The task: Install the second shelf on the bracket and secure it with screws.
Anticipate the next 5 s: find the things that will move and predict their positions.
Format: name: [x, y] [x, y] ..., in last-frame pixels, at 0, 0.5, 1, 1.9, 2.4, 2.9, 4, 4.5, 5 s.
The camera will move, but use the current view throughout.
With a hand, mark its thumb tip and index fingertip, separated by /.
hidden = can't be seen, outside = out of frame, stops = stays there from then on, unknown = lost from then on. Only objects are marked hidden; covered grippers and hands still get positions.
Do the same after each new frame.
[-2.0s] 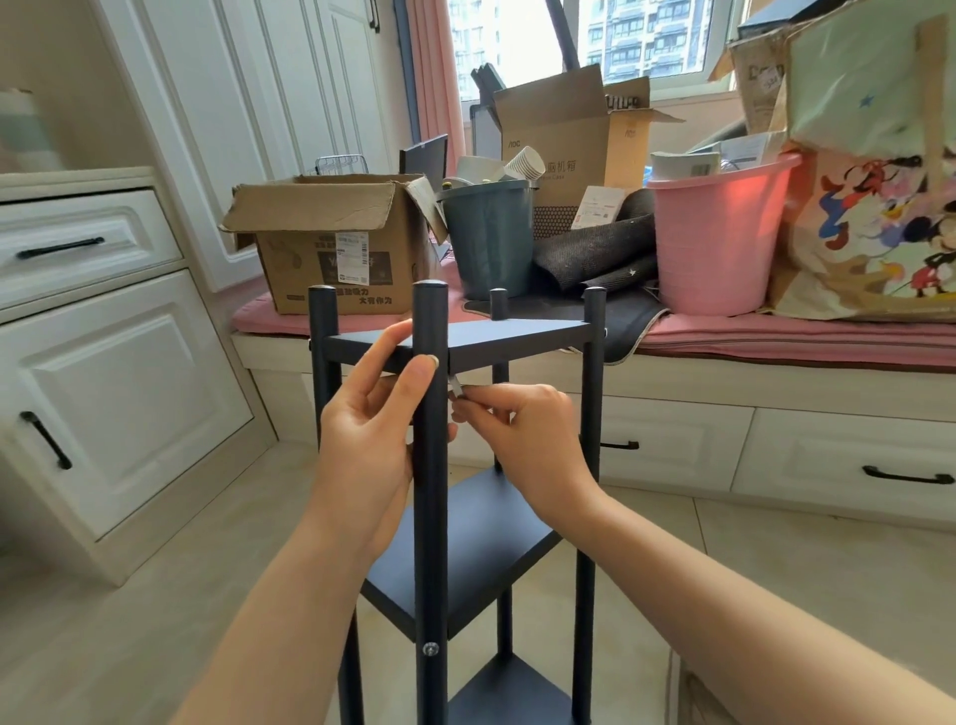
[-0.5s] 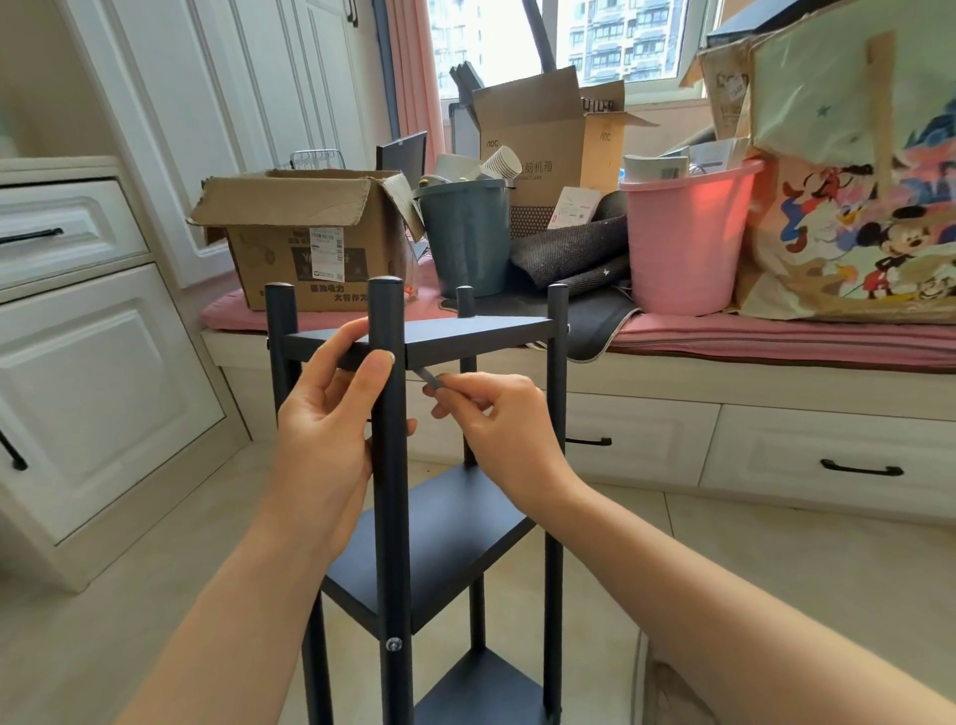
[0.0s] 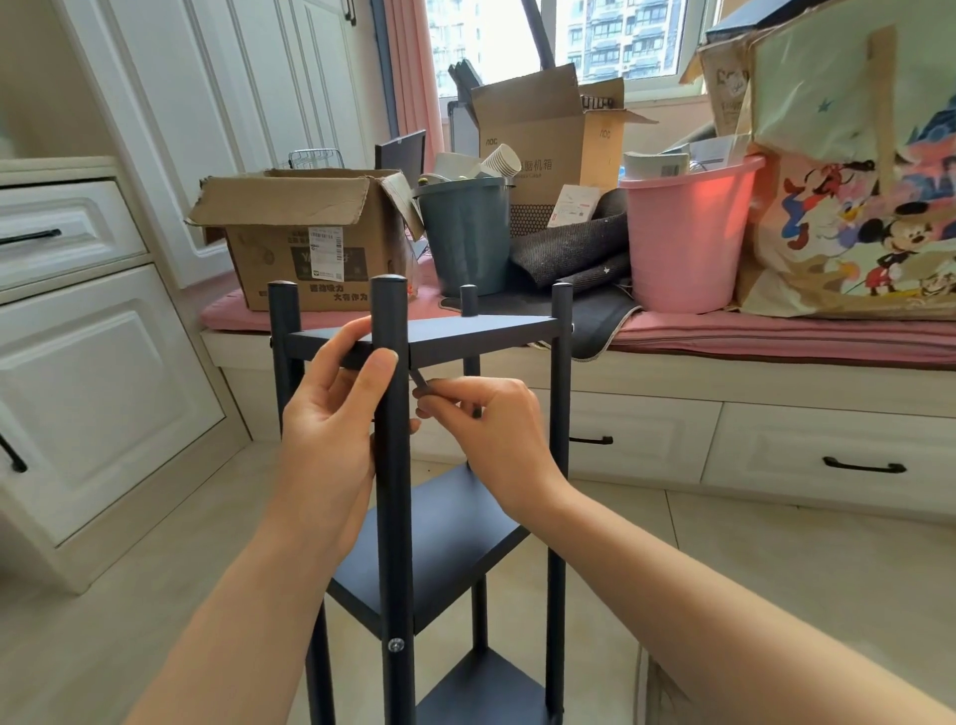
black three-tier shelf rack: [433, 538] [434, 542] [442, 537] [439, 556] [424, 522] [428, 482] [446, 457] stops
small flat metal wrench: [421, 384] [416, 380] hidden hidden [445, 413] [447, 364] [440, 487] [419, 478] [415, 475]
left hand: [388, 353]/[385, 318] [389, 357]/[388, 319] [386, 353]/[384, 317] [419, 344]/[394, 303] [341, 487]/[339, 462] [446, 532]/[449, 551] [429, 491]/[424, 486] [421, 489]/[409, 477] [424, 489]/[415, 480]
right hand: [428, 397]/[417, 388] [414, 388]/[407, 380] [395, 380]/[381, 385] [438, 469]/[407, 475] [448, 427]/[413, 436] [445, 384]/[417, 386] [446, 503]/[437, 498] [422, 495]/[414, 487] [412, 483]/[408, 479]

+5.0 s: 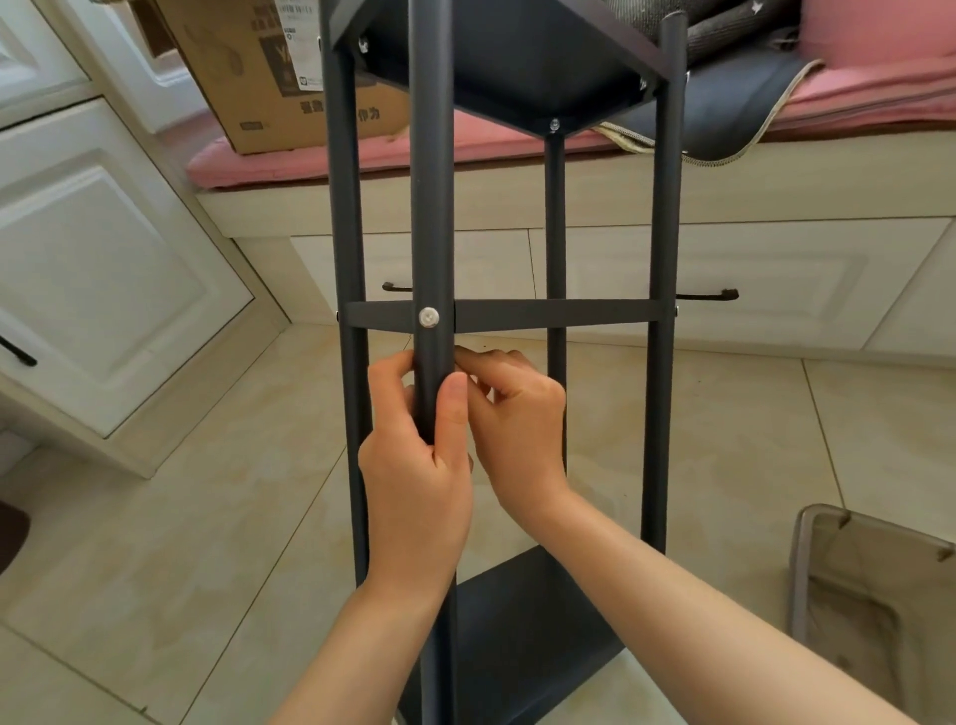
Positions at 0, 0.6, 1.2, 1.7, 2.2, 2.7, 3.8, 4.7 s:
black three-tier shelf rack: [493, 314] [484, 313] [476, 313] [494, 314] [505, 316] [490, 320] [479, 328] [470, 333]
small flat metal wrench: [451, 352] [444, 347] [446, 353] [450, 355] [454, 357] [457, 360] [421, 374] [524, 400]
left hand: [462, 376]/[447, 359] [434, 368]/[424, 360] [427, 369]/[420, 363] [450, 373]/[436, 357] [453, 372]/[439, 353] [441, 383]/[420, 368] [422, 393]/[406, 374] [395, 412]/[378, 390]
right hand: [448, 365]/[442, 359] [446, 369]/[430, 364] [455, 375]/[437, 369] [437, 378]/[424, 381] [428, 362]/[415, 364] [470, 378]/[450, 371] [418, 386]/[413, 376] [527, 424]/[518, 433]

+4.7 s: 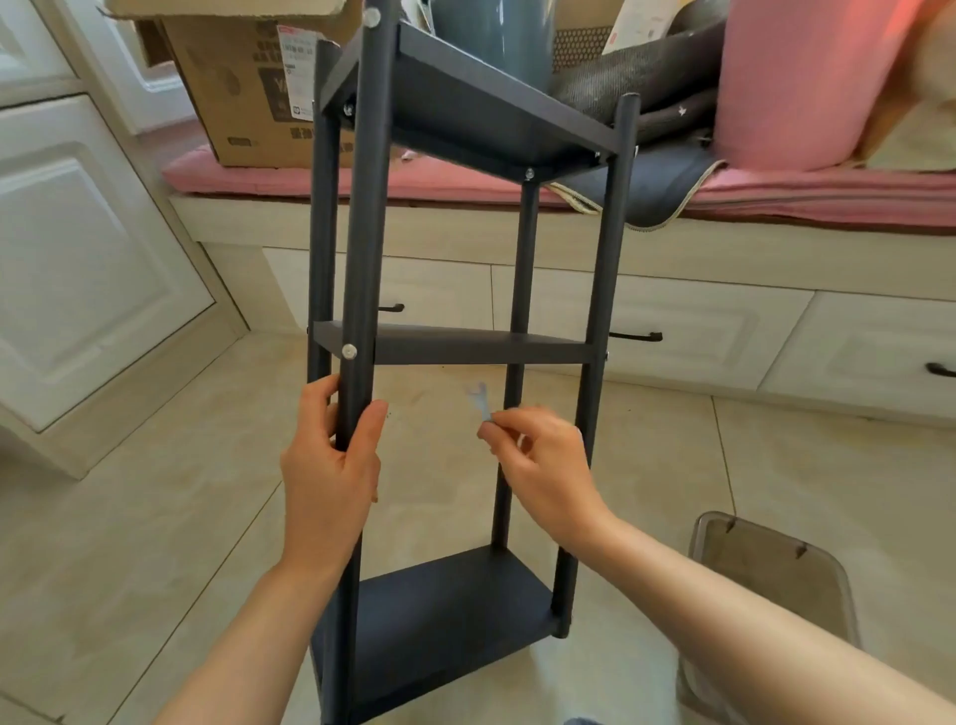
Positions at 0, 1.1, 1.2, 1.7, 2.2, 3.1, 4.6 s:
black three-tier shelf rack: [445, 345] [450, 363] [451, 363] [445, 373] [467, 355] [482, 389] [480, 377]
small flat metal wrench: [482, 405] [593, 394] [590, 389] [571, 394] [546, 390] [484, 415] [575, 400]
left hand: [380, 403]/[364, 386] [330, 426]/[316, 415] [331, 427]/[319, 418] [331, 433]/[315, 424] [350, 416]/[346, 412] [363, 477]/[341, 437] [538, 447]/[534, 503]
right hand: [483, 425]/[476, 432] [588, 417]/[575, 423] [586, 410]/[572, 415] [568, 416]/[555, 424] [555, 416]/[543, 410] [493, 446]/[477, 425] [578, 422]/[564, 440]

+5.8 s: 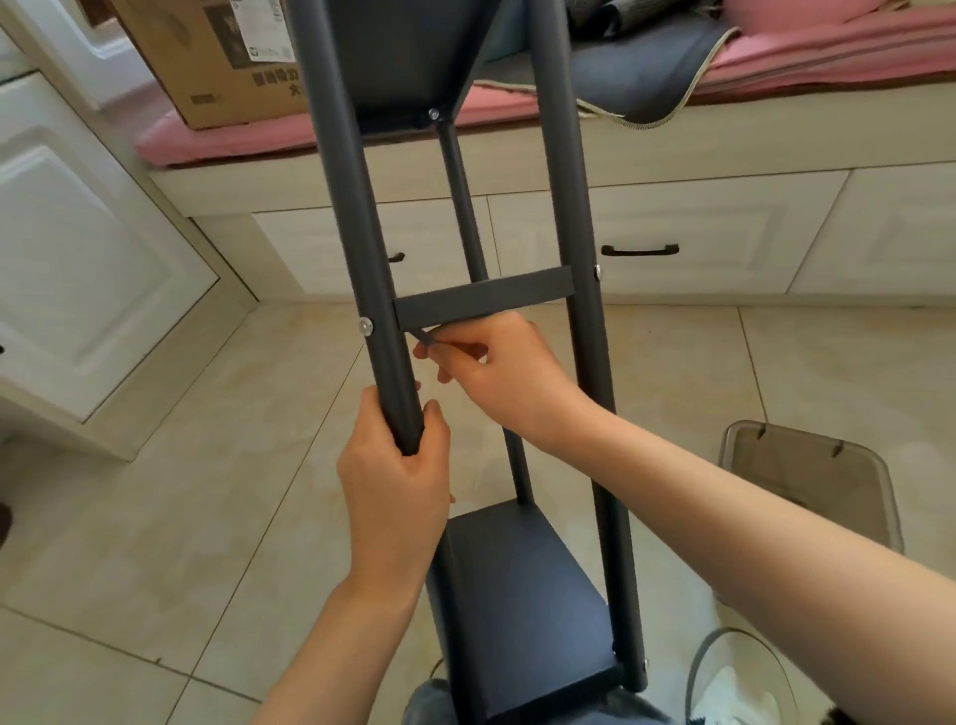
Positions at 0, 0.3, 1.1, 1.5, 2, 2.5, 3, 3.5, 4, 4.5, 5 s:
black three-tier shelf rack: [475, 299] [496, 299] [494, 287] [499, 286] [511, 283] [505, 281] [503, 282] [499, 282] [504, 284] stops
small flat metal wrench: [424, 338] [431, 337] [448, 327] [457, 322] [467, 311] [459, 313] [450, 313] [442, 313] [466, 316] [457, 315] [447, 312]
left hand: [434, 397]/[429, 397] [450, 396]/[422, 375] [445, 376]/[426, 366] [451, 374]/[427, 353] [455, 370]/[436, 349] [455, 370]/[432, 349] [451, 372]/[432, 353] [447, 374]/[430, 357] [451, 375]/[430, 356] [453, 375]/[433, 353] [454, 376]/[437, 355]
right hand: [431, 344]/[412, 342] [437, 348]/[423, 348] [421, 325]/[416, 322] [465, 341]/[449, 334] [474, 322]/[462, 307] [467, 328]/[454, 315] [433, 325]/[427, 322] [439, 325]/[430, 329] [480, 329]/[459, 329] [463, 327]/[448, 322] [447, 324]/[442, 319]

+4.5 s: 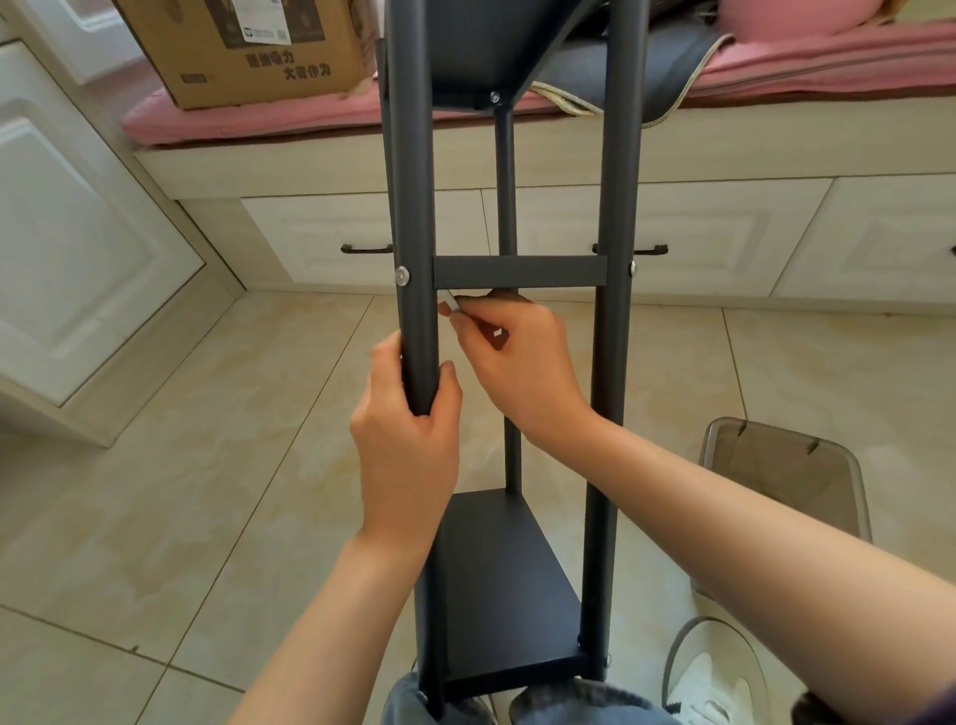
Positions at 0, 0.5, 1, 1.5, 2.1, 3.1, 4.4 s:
black three-tier shelf rack: [502, 272] [505, 272] [503, 269] [511, 283] [498, 290] [513, 265] [460, 259]
small flat metal wrench: [451, 302] [441, 299] [467, 331] [497, 368] [617, 165] [558, 119] [490, 332]
left hand: [447, 361]/[427, 338] [447, 362]/[432, 340] [442, 362]/[430, 345] [448, 371]/[424, 342] [435, 385]/[405, 346] [549, 408]/[540, 390] [479, 387]/[447, 352]
right hand: [457, 313]/[442, 309] [441, 311]/[436, 306] [431, 299]/[424, 296] [506, 390]/[487, 406] [610, 203]/[588, 232] [545, 165]/[522, 172] [497, 346]/[479, 354]

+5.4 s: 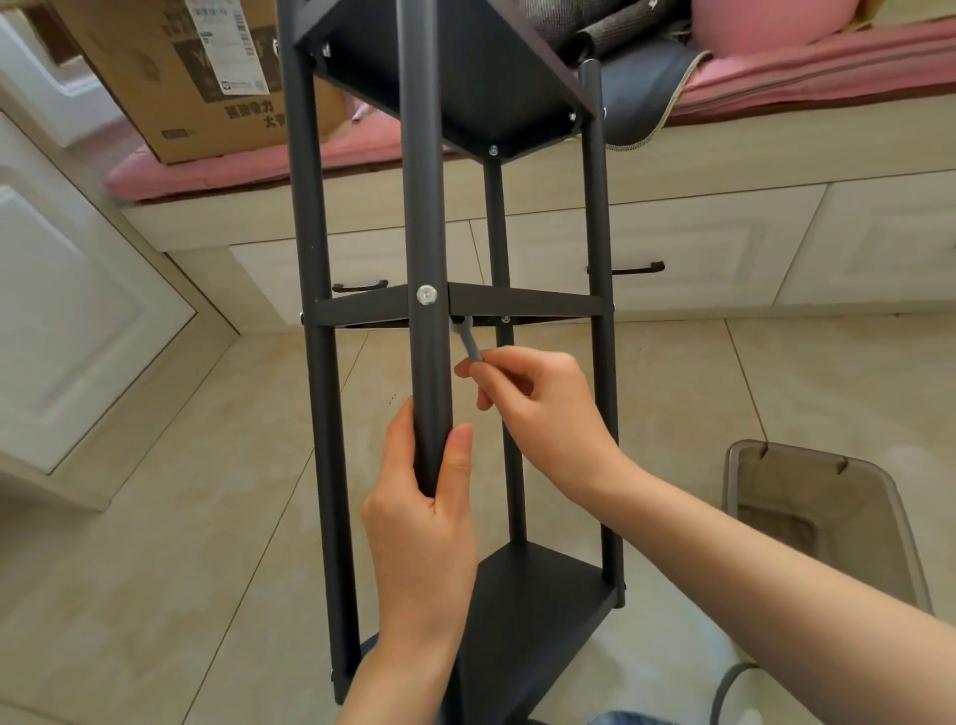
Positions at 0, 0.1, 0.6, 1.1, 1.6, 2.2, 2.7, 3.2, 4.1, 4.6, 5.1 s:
black three-tier shelf rack: [456, 305] [451, 305] [452, 306] [449, 308] [441, 308] [446, 311] [450, 312] [452, 315] [452, 323] [446, 323] [439, 326]
small flat metal wrench: [469, 341] [464, 339] [447, 331] hidden hidden [445, 332] [435, 338] [435, 345] [436, 357] [424, 353] [413, 352]
left hand: [468, 436]/[436, 390] [463, 434]/[430, 388] [456, 438]/[424, 390] [450, 444]/[420, 401] [431, 436]/[412, 403] [442, 447]/[408, 400] [437, 450]/[415, 407] [426, 462]/[408, 418] [407, 467]/[400, 440] [402, 468]/[391, 435] [391, 467]/[375, 419]
right hand: [476, 365]/[458, 364] [470, 359]/[451, 358] [450, 343]/[439, 353] [426, 344]/[420, 346] [414, 350]/[405, 365] [452, 342]/[438, 341] [434, 349]/[428, 347] [404, 350]/[401, 358] [444, 372]/[423, 375] [431, 363]/[413, 364] [412, 364]/[401, 375]

